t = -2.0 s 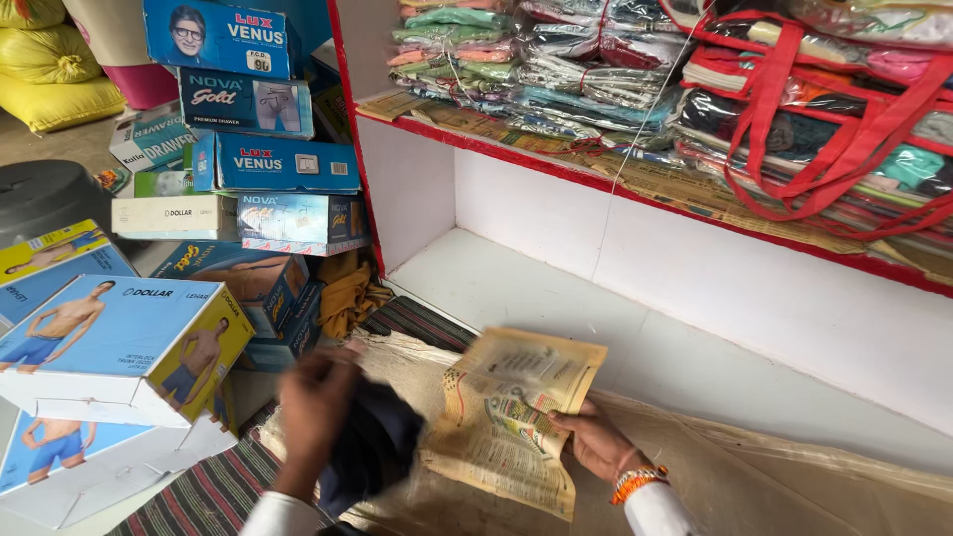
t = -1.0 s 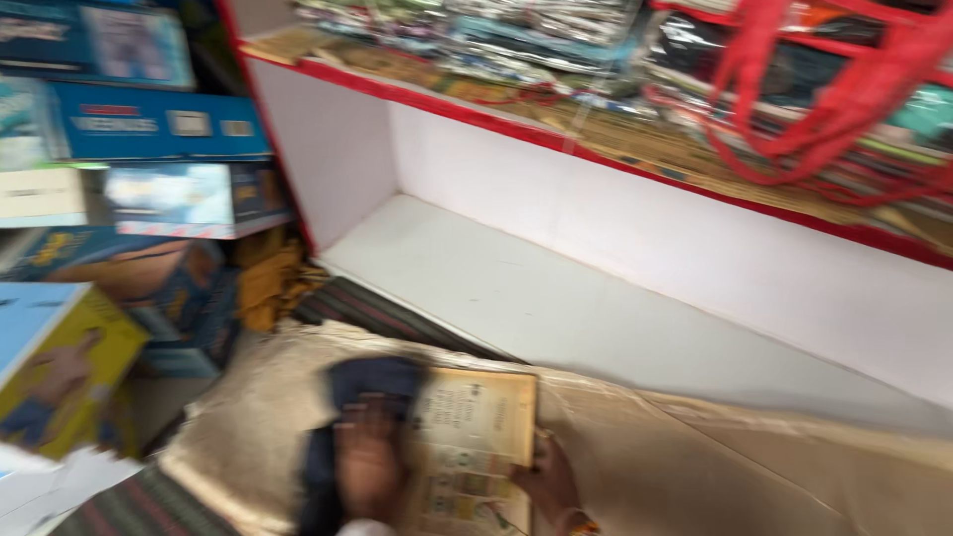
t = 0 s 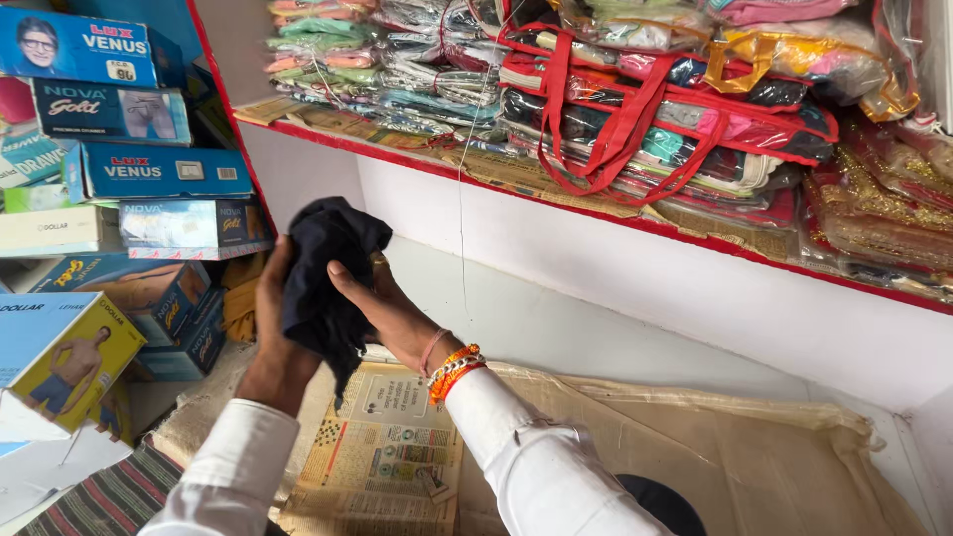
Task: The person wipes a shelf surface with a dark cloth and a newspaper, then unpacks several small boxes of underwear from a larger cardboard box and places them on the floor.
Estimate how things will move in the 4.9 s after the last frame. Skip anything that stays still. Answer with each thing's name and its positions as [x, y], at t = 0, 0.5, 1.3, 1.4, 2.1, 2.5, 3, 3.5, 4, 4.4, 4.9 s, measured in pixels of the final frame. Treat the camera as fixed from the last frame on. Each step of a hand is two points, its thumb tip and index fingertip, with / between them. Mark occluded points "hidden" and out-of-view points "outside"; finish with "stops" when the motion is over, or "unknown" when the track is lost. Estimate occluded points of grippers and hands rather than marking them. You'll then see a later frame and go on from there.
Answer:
dark navy cloth: [328, 275] [377, 288] [608, 356] [605, 355] [411, 328] [514, 335] [334, 329] [475, 295] [358, 308] [436, 283] [441, 275]
left hand: [284, 242]/[332, 237] [348, 270]/[385, 261] [448, 327]/[445, 310] [440, 333]/[436, 313] [402, 336]/[388, 312] [354, 352]/[347, 335] [337, 345]/[330, 328] [372, 313]/[364, 300] [345, 301]/[335, 293] [370, 299]/[356, 288] [368, 294]/[366, 292]
right hand: [335, 267]/[365, 249] [369, 288]/[400, 264] [601, 349]/[636, 344] [598, 346]/[631, 341] [426, 333]/[428, 328] [505, 342]/[510, 324] [359, 328]/[360, 329] [472, 300]/[490, 294] [378, 313]/[373, 299] [451, 270]/[459, 266] [440, 270]/[447, 267]

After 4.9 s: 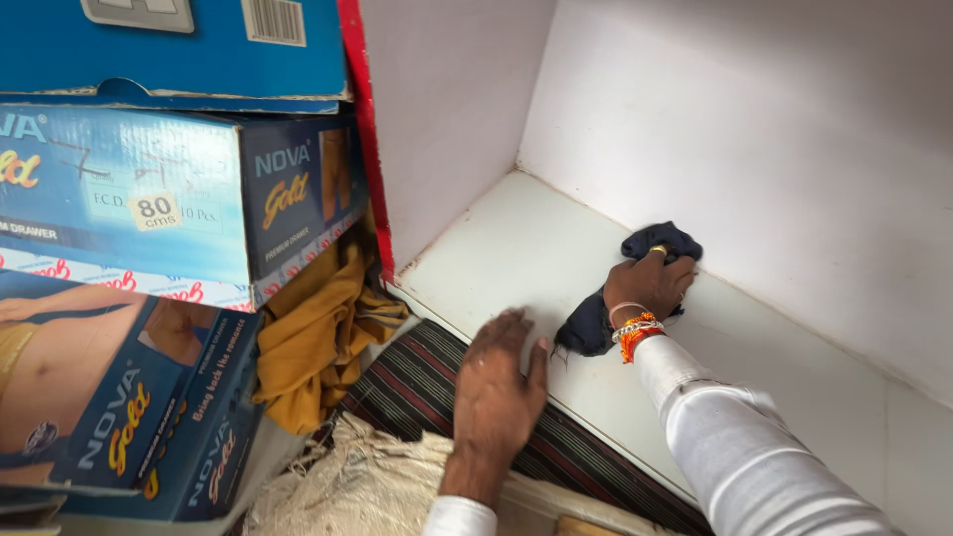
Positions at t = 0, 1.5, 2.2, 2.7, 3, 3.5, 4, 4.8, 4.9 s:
dark navy cloth: [633, 275] [636, 423] outside [759, 403] outside outside outside outside outside
left hand: [538, 341]/[524, 324] [646, 441]/[586, 399] outside/[822, 520] [751, 424]/[736, 379] outside outside outside outside outside
right hand: [634, 267]/[647, 263] [695, 435]/[656, 406] outside outside outside outside outside outside outside

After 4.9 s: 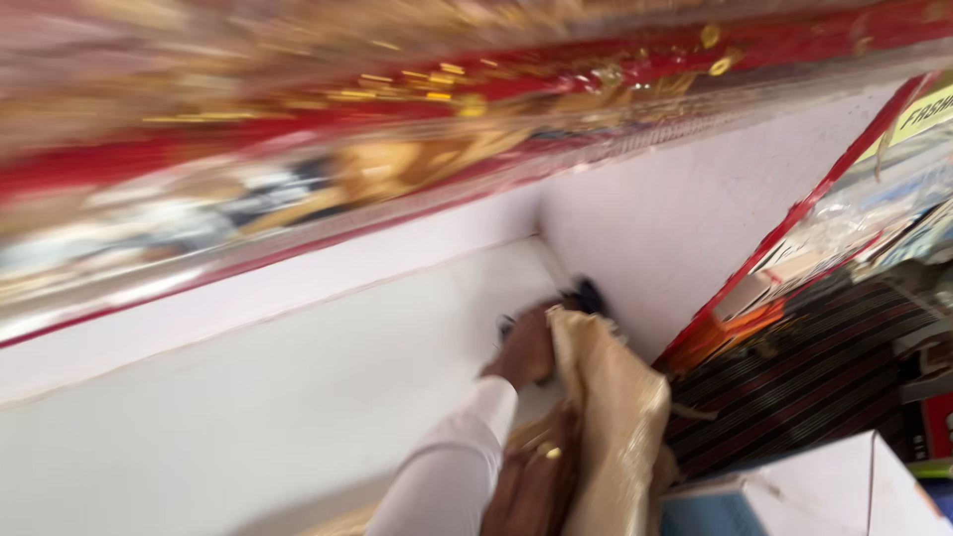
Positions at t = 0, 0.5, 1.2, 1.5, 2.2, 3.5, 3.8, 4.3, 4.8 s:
dark navy cloth: [573, 305] [358, 463] outside outside outside outside outside hidden hidden
left hand: [567, 335]/[576, 320] [323, 505]/[349, 473] outside outside outside outside unknown
right hand: [525, 425]/[558, 399] [529, 431]/[547, 418] [359, 418]/[383, 384] outside outside outside outside outside outside

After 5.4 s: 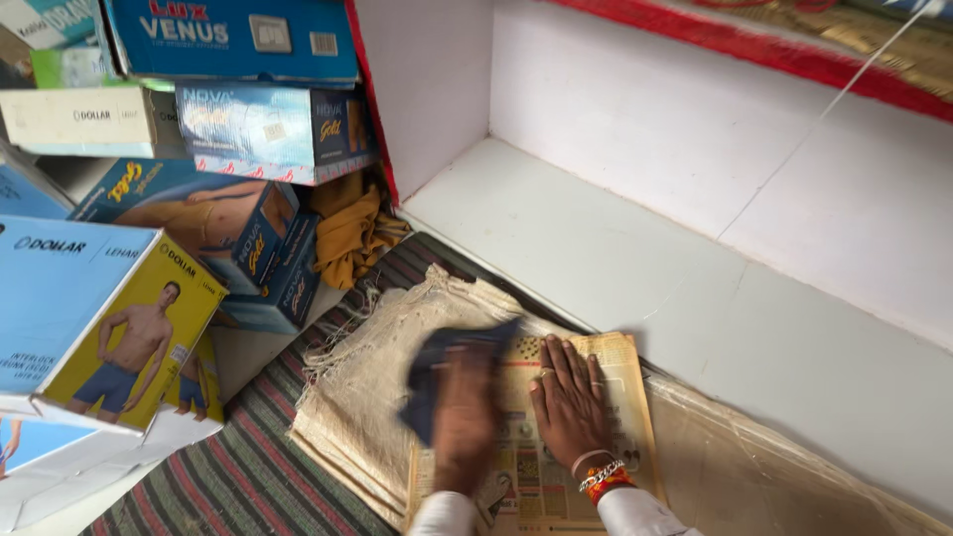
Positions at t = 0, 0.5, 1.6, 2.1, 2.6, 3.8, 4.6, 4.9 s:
dark navy cloth: [447, 372] [357, 363] [409, 357] [374, 319] [536, 337] [103, 471] [243, 509] outside
yellowed folded newspaper: [529, 439] [522, 437] [474, 355] [480, 346] [454, 336] [209, 397] [352, 436] [254, 427]
left hand: [484, 389]/[477, 351] [347, 381]/[324, 352] [421, 383]/[400, 344] [404, 327]/[391, 296] [554, 362]/[562, 328] [205, 461]/[27, 329] outside/[257, 415] [142, 467]/[135, 430]
right hand: [534, 385]/[545, 345] [591, 402]/[644, 405] [518, 429]/[486, 394] [494, 428]/[487, 390] [493, 451]/[490, 410] [306, 436]/[300, 443] [387, 410]/[364, 403] [331, 421]/[318, 414]

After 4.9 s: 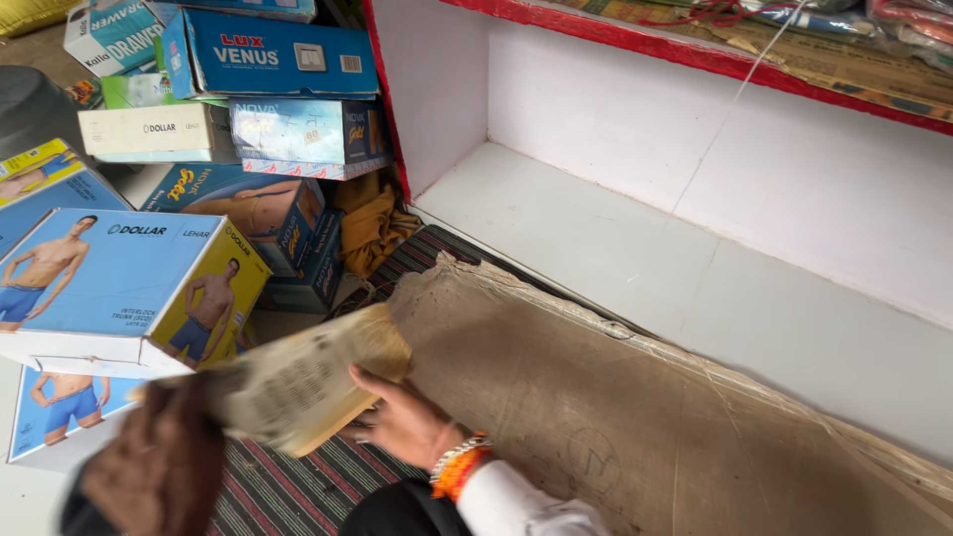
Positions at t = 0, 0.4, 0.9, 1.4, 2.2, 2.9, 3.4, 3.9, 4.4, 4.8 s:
dark navy cloth: [92, 503] [161, 493] [446, 424] [453, 423] [670, 426] [357, 330] [475, 345] [553, 334] [376, 280] [465, 374]
yellowed folded newspaper: [298, 384] [330, 433] [268, 390] stops
beige woven sack sheet: [655, 432] [655, 432] [693, 449] [694, 424] [556, 360] stops
left hand: [211, 416]/[204, 385] [305, 447]/[276, 408] [496, 406]/[453, 360] [491, 393]/[452, 359] [696, 470]/[685, 423] [371, 344]/[353, 315] [464, 368]/[474, 335] [532, 353]/[549, 322] [356, 273]/[350, 273] [438, 339]/[423, 332]
right hand: [362, 374]/[349, 375] [624, 413]/[624, 376] [726, 403]/[744, 384] [747, 368]/[754, 354] [663, 376]/[645, 347] [647, 381]/[635, 349] [586, 368]/[594, 333] [582, 368]/[594, 342] [576, 363]/[594, 323] [531, 346]/[547, 299]

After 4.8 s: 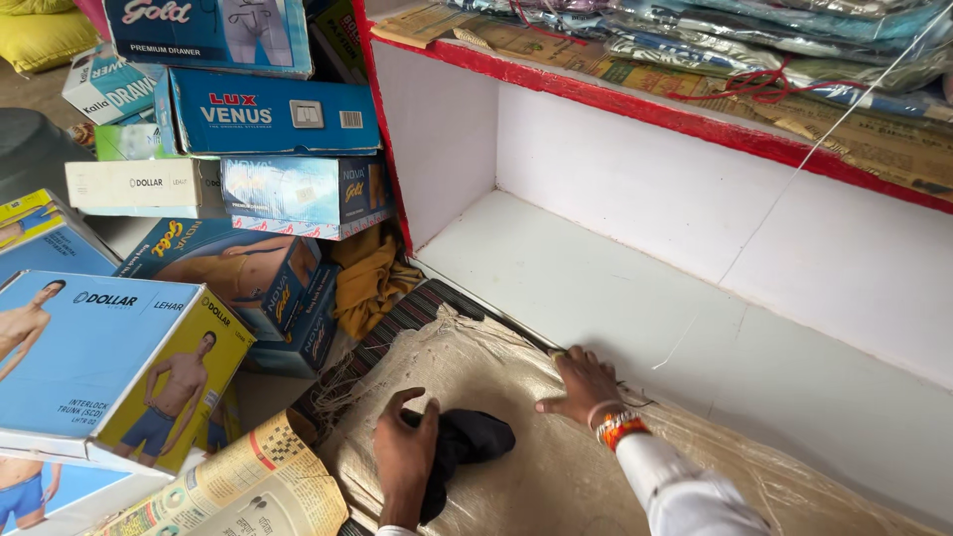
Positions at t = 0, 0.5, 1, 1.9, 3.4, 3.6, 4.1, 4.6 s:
dark navy cloth: [462, 444] [476, 427] [456, 308] [533, 393] [581, 426] [586, 444] [529, 418] [439, 476]
beige woven sack sheet: [573, 462] [692, 512] [687, 434] [788, 430] [803, 436] [763, 399] stops
left hand: [433, 403]/[418, 393] [473, 390]/[440, 342] [503, 278]/[514, 272] [585, 397]/[586, 354] [625, 414]/[619, 367] [623, 424]/[619, 376] [498, 345]/[512, 343] [259, 446]/[265, 388]
right hand: [536, 409]/[555, 355] [522, 387]/[522, 339] [650, 351]/[648, 307] outside outside [853, 500]/[862, 459] [588, 427]/[577, 398] [449, 460]/[477, 427]

